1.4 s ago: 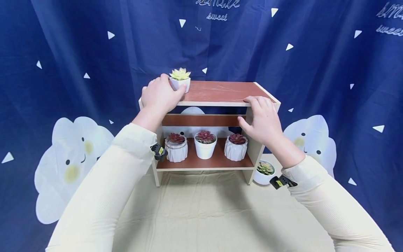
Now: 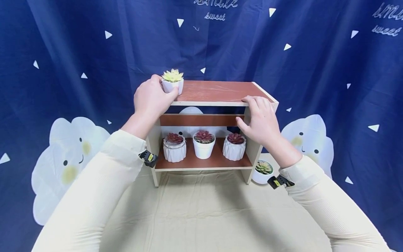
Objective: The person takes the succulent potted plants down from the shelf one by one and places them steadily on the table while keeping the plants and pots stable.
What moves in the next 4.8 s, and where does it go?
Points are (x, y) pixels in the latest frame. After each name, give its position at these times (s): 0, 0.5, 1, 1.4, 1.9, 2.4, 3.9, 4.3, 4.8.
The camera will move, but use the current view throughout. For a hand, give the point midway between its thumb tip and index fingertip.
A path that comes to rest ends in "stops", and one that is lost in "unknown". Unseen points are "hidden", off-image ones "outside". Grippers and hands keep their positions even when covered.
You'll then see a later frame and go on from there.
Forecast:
yellow-green succulent in small white faceted pot: (173, 83) (166, 84) (160, 86) (155, 86) (146, 86) (137, 88) (119, 105) (122, 113) (123, 121)
left hand: (166, 85) (160, 86) (153, 87) (148, 89) (139, 87) (128, 88) (111, 107) (114, 115) (116, 123)

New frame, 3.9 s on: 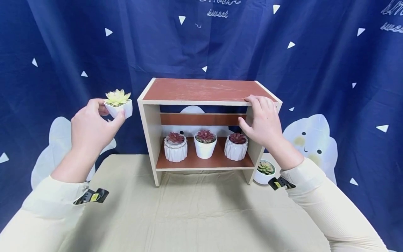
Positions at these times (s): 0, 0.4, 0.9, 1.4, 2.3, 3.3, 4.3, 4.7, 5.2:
yellow-green succulent in small white faceted pot: (119, 105) (122, 113) (123, 121) (124, 128) (129, 141) (135, 149) (139, 156) (140, 158) (141, 162)
left hand: (111, 107) (114, 115) (116, 123) (118, 131) (124, 145) (129, 153) (135, 160) (136, 163) (137, 168)

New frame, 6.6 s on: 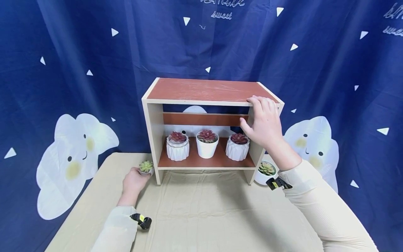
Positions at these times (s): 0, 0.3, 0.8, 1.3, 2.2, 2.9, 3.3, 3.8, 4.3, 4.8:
left hand: (142, 174) (142, 175) (142, 176) (142, 176) (141, 174) (139, 172) (138, 168) (139, 161) (141, 150) (140, 137)

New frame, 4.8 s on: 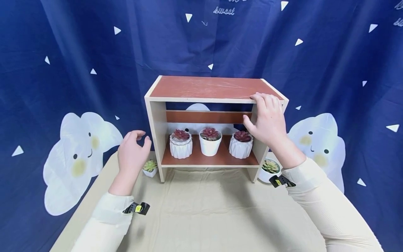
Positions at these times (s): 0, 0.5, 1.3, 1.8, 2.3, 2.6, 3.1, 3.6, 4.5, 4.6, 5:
left hand: (143, 136) (146, 126) (148, 116) (148, 109) (156, 101) (163, 98) (173, 98) (175, 101) stops

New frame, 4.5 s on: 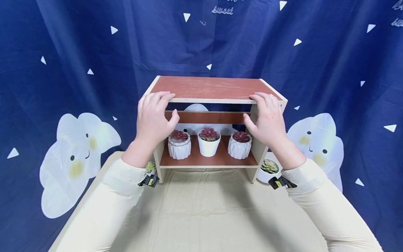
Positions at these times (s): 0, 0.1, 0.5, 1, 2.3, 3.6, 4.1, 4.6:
right hand: (248, 104) (248, 104) (249, 104) (252, 106) (252, 120) (245, 133) stops

